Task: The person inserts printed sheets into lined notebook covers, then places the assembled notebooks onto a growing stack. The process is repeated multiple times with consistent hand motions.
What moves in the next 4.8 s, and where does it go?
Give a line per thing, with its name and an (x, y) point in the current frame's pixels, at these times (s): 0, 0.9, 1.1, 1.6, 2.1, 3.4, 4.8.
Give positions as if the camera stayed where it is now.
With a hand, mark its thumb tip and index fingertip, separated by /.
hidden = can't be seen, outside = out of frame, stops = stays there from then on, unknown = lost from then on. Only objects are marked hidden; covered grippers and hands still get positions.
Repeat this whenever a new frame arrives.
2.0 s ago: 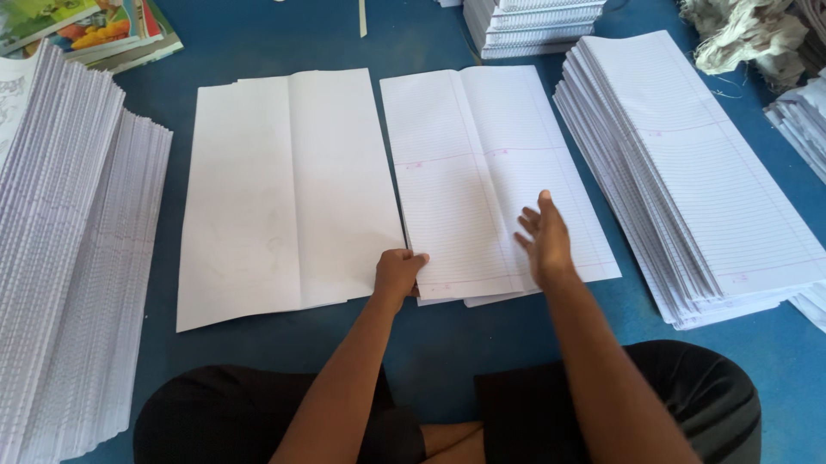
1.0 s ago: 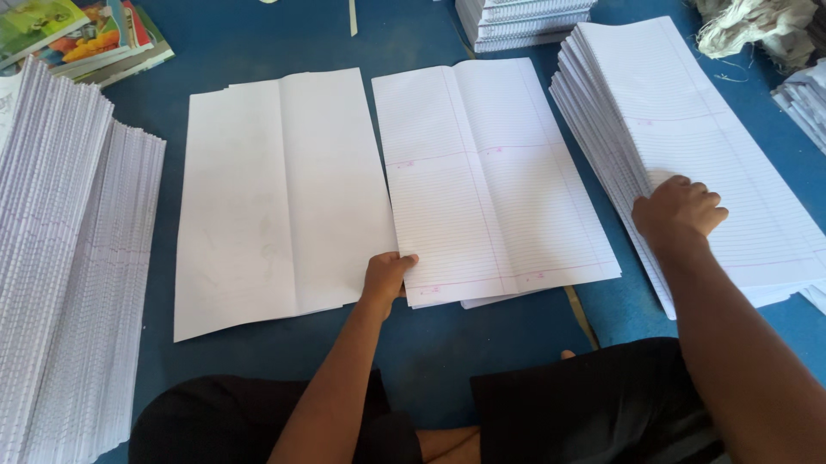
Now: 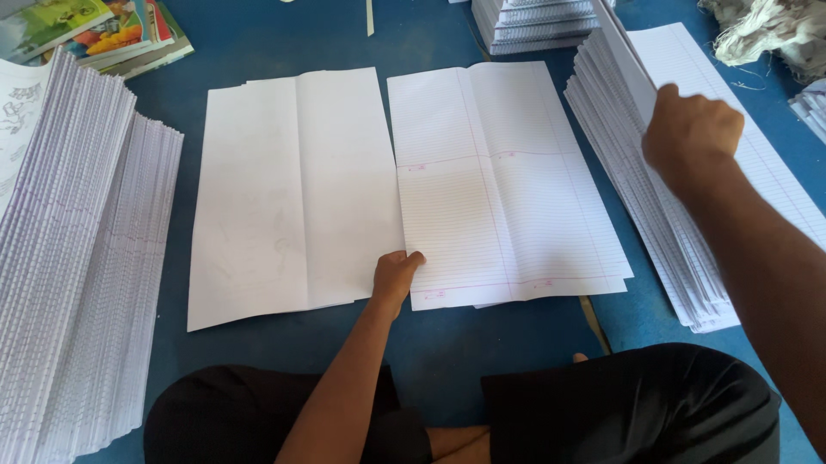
folded bundle of lined pages: (652, 103) (537, 171) (537, 171) (538, 171) (539, 173) (575, 167) hidden
lined sheet with centre crease: (497, 180) (466, 189) (468, 186) (470, 187) (478, 183) (527, 174) (525, 183)
left hand: (422, 258)/(425, 267) (417, 259)/(422, 264) (416, 259)/(420, 264) (416, 260)/(420, 267) (445, 235)/(454, 236) (575, 235)/(569, 251) (476, 238)/(478, 242)
right hand: (657, 132)/(675, 112) (564, 167)/(576, 142) (569, 166)/(576, 145) (566, 169)/(575, 145) (574, 175)/(587, 156) (559, 171)/(582, 177) (551, 199)/(577, 205)

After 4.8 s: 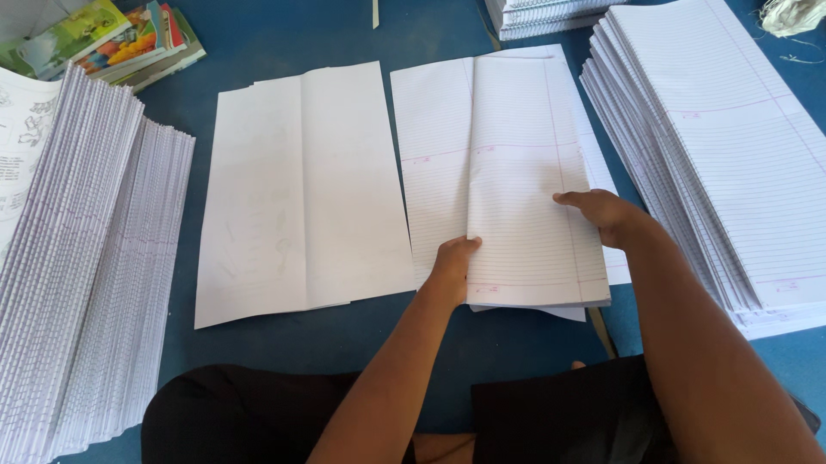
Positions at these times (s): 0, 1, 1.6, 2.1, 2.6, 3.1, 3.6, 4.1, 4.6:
lined sheet with centre crease: (529, 180) (525, 184) (525, 185) (518, 182) (469, 176) (407, 181) (416, 187) stops
left hand: (477, 239)/(482, 243) (473, 237)/(476, 245) (475, 240)/(477, 249) (454, 244)/(458, 250) (311, 244)/(315, 245) (212, 276)/(189, 279) (196, 278)/(187, 283) (179, 275)/(178, 281) (202, 291)/(188, 295)
right hand: (556, 197)/(588, 203) (560, 199)/(572, 210) (553, 206)/(569, 215) (546, 201)/(560, 189) (493, 198)/(506, 183) (429, 205)/(442, 194) (436, 217)/(451, 209) stops

